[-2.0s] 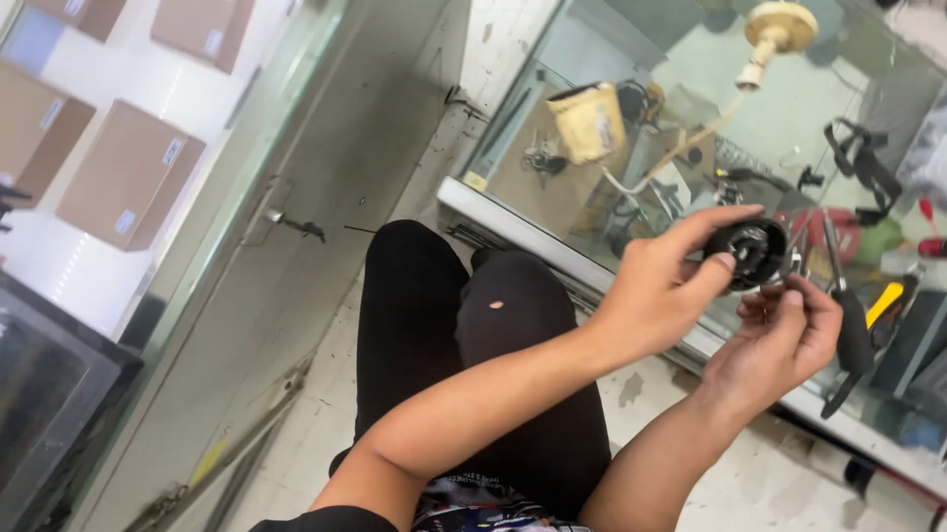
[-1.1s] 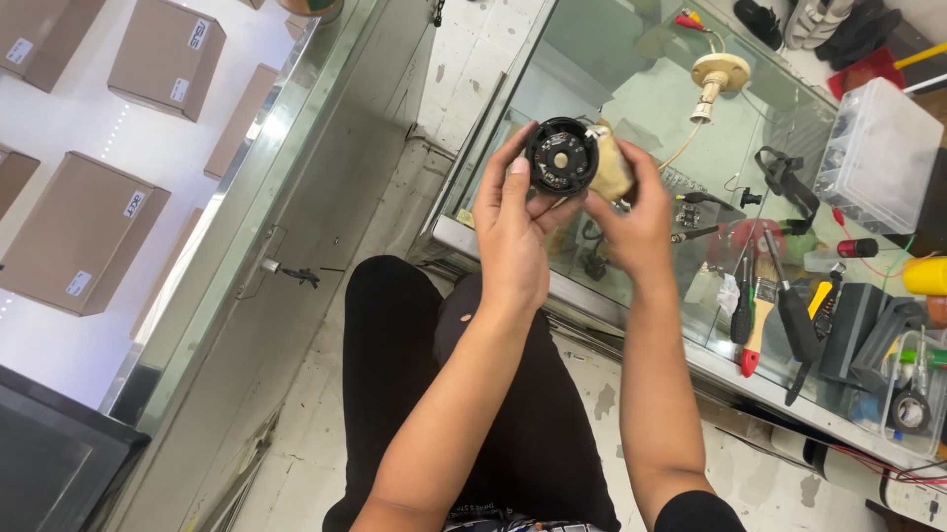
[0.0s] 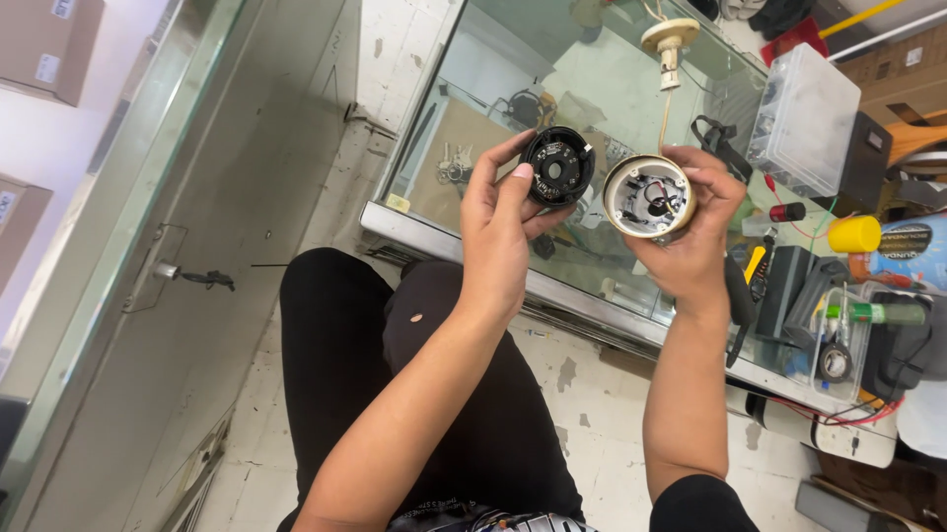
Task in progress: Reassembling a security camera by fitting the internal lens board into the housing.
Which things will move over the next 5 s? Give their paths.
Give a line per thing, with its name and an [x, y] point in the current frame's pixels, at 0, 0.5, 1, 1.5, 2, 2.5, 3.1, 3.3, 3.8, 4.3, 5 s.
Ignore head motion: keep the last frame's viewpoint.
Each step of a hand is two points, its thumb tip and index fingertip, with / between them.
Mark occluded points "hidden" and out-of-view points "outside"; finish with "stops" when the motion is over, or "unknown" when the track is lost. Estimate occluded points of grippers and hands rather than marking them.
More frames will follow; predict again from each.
black round camera front cover: [556, 166] [543, 172] [535, 168] [534, 174] [536, 175] [554, 177] [554, 178] [555, 177] [556, 171] [488, 164] [604, 204]
cream camera housing with cable and mount: [650, 198] [592, 201] [617, 224] [606, 220] [573, 203] hidden hidden hidden hidden [552, 180] [553, 181]
thin black gasket ring: hidden hidden hidden hidden hidden hidden hidden hidden [566, 168] [581, 110] [586, 111]
left hand: [520, 170]/[529, 135] [505, 185]/[502, 152] [485, 163]/[521, 128] [501, 165]/[521, 140] [506, 161]/[533, 131] [536, 167]/[549, 127] [535, 160]/[555, 131] [534, 155]/[554, 128] [562, 168]/[554, 125] [451, 137]/[489, 125] [630, 248]/[601, 134]
right hand: [607, 219]/[685, 170] [550, 226]/[603, 171] [571, 236]/[636, 196] [563, 236]/[626, 192] [541, 231]/[582, 167] [554, 217]/[566, 196] [565, 197]/[561, 196] [569, 195]/[564, 191] [571, 194]/[579, 189] [588, 125]/[583, 109] [608, 222]/[632, 167]

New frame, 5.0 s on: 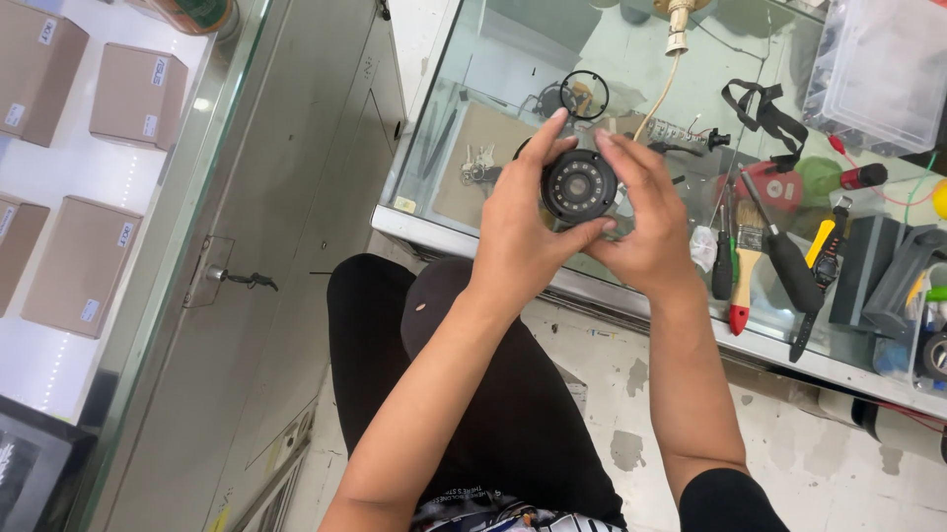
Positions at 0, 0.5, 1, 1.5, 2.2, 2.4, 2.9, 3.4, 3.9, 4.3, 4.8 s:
black round camera front cover: [579, 186] [699, 153] [820, 196] [811, 277] [653, 245] [649, 244] [651, 247] [678, 252] [786, 245] [667, 260] [653, 255]
cream camera housing with cable and mount: [551, 170] [552, 170] [569, 159] [632, 184] [616, 220] [612, 221] [615, 226] [624, 230] [600, 184] [631, 243] [620, 241]
left hand: [612, 228]/[560, 116] [564, 214]/[495, 123] [596, 205]/[553, 117] [656, 245]/[625, 136] [647, 271]/[646, 187] [644, 269]/[644, 184] [635, 270]/[644, 188] [633, 272]/[645, 183] [622, 230]/[591, 138] [620, 278]/[661, 201] [624, 287]/[664, 205]
right hand: [592, 204]/[603, 145] [729, 175]/[688, 139] [870, 230]/[813, 154] [821, 316]/[827, 226] [597, 266]/[698, 207] [589, 269]/[698, 210] [610, 280]/[676, 230] [648, 294]/[720, 241] [812, 289]/[800, 221] [648, 299]/[712, 229] [622, 283]/[690, 233]

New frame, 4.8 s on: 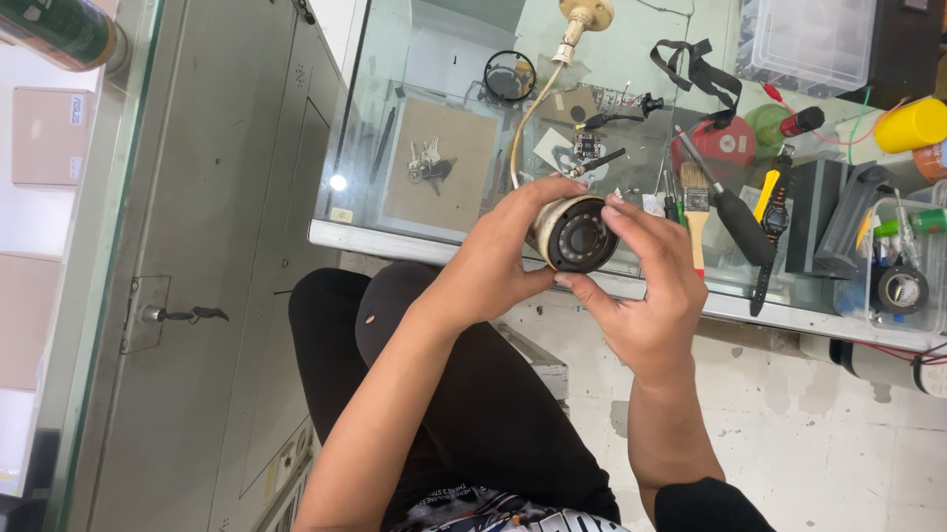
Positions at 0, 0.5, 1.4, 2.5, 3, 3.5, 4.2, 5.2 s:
black round camera front cover: [583, 236] [579, 247] [570, 213] [567, 203] [585, 210] [560, 236] stops
cream camera housing with cable and mount: [552, 226] [557, 228] [561, 226] [566, 251] [573, 252] [558, 274] [540, 282] [551, 272]
left hand: [564, 271]/[585, 185] [574, 281]/[590, 203] [587, 271]/[572, 149] [562, 265]/[551, 196] [575, 283]/[562, 185] [578, 302]/[585, 193] [572, 303]/[583, 199] [571, 312]/[563, 192]
right hand: [557, 269]/[612, 210] [559, 278]/[608, 233] [561, 277]/[619, 216] [583, 258]/[611, 202] [638, 212]/[628, 189] [623, 244]/[610, 249] [580, 277]/[587, 255] [600, 250]/[601, 221]

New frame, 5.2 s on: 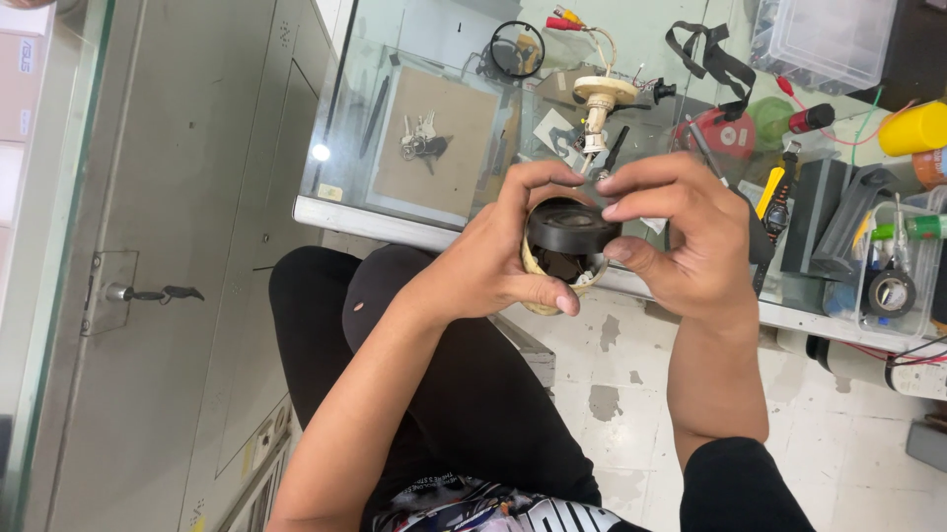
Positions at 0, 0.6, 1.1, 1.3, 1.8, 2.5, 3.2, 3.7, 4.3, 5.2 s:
black round camera front cover: [573, 228] [563, 232] [575, 246] [578, 253] [577, 252] stops
cream camera housing with cable and mount: [559, 266] [547, 277] [550, 282] [541, 260] [535, 252] [536, 251] [538, 253] [543, 242] [542, 236] [568, 213]
left hand: [579, 311]/[576, 180] [571, 260]/[594, 192] [592, 286]/[611, 191] [592, 319]/[613, 188] [585, 311]/[607, 195] [600, 301]/[610, 191] [593, 299]/[601, 195] [591, 306]/[571, 174] [553, 283]/[549, 200] [601, 276]/[568, 198]
right hand: [612, 244]/[613, 213] [614, 295]/[594, 272] [587, 294]/[577, 281] [595, 305]/[586, 298] [584, 303]/[593, 289] [560, 290]/[587, 293] [580, 305]/[575, 291] [608, 287]/[614, 272] [555, 298]/[594, 266] [611, 275]/[603, 187]

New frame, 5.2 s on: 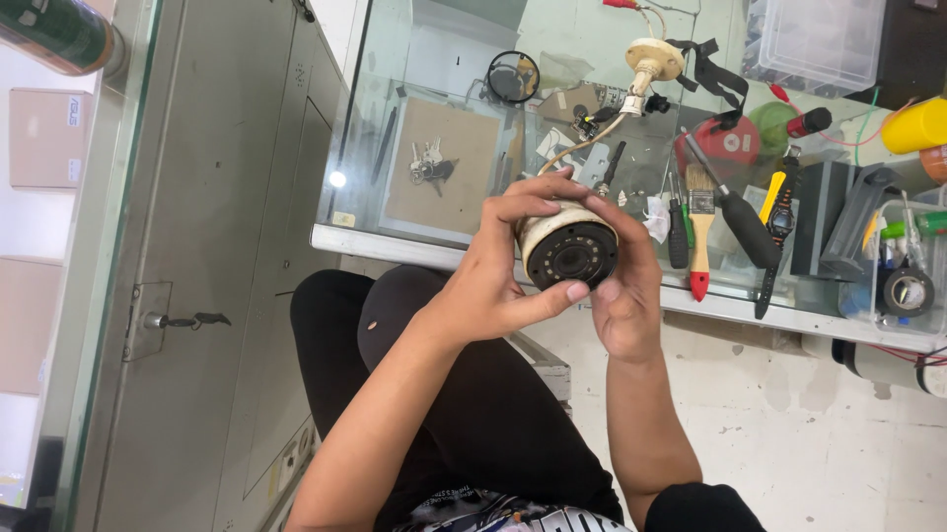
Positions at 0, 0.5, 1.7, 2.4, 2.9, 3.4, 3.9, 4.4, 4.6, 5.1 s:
cream camera housing with cable and mount: [562, 228] [581, 212] [575, 219] [572, 220] [578, 220] [581, 215] [581, 215] [582, 218] [585, 220] [563, 210]
left hand: [594, 285]/[558, 215] [587, 284]/[584, 199] [583, 296]/[576, 203] [581, 306]/[574, 201] [581, 301]/[578, 204] [575, 283]/[579, 196] [578, 287]/[581, 197] [582, 299]/[581, 200] [584, 302]/[583, 203] [577, 275]/[571, 182]
right hand: [608, 285]/[597, 202] [610, 272]/[624, 202] [606, 270]/[624, 202] [605, 274]/[623, 207] [615, 280]/[629, 208] [612, 280]/[627, 205] [605, 283]/[627, 208] [605, 283]/[624, 207] [600, 283]/[626, 208] [557, 271]/[629, 216]

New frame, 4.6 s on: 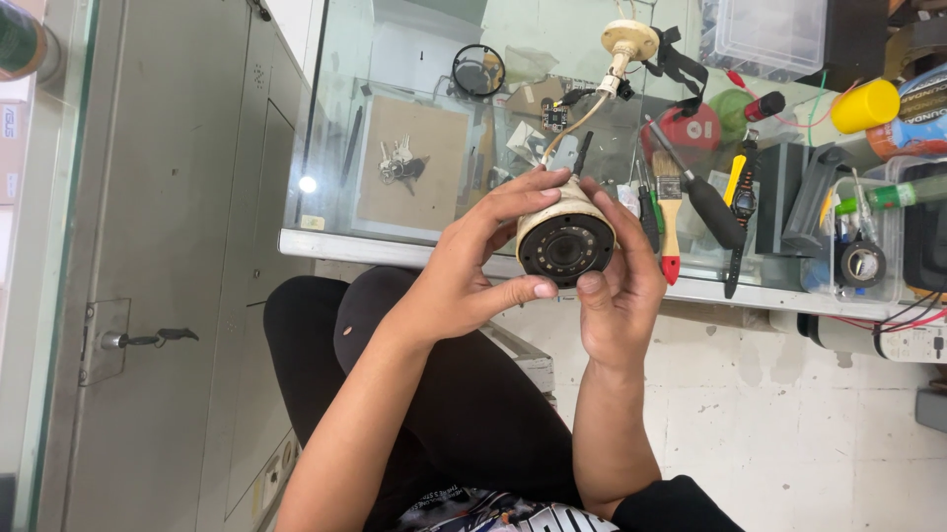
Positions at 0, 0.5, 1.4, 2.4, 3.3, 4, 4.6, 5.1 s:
black round camera front cover: [567, 248] [553, 233] [570, 224] [527, 214] [592, 214] [627, 211] [667, 201] [673, 215]
cream camera housing with cable and mount: [564, 211] [542, 203] [546, 211] [504, 198] [521, 212] [574, 247] [575, 236] [576, 239]
left hand: [569, 293]/[562, 194] [559, 268]/[548, 174] [548, 248]/[567, 174] [514, 241]/[521, 169] [521, 247]/[522, 163] [525, 248]/[584, 205] [543, 266]/[573, 184] [549, 279]/[576, 193]
right hand: [583, 273]/[603, 197] [539, 265]/[606, 206] [531, 249]/[628, 220] [498, 238]/[587, 210] [621, 245]/[608, 204] [630, 233]/[656, 224] [666, 223]/[690, 221] [681, 239]/[695, 226]

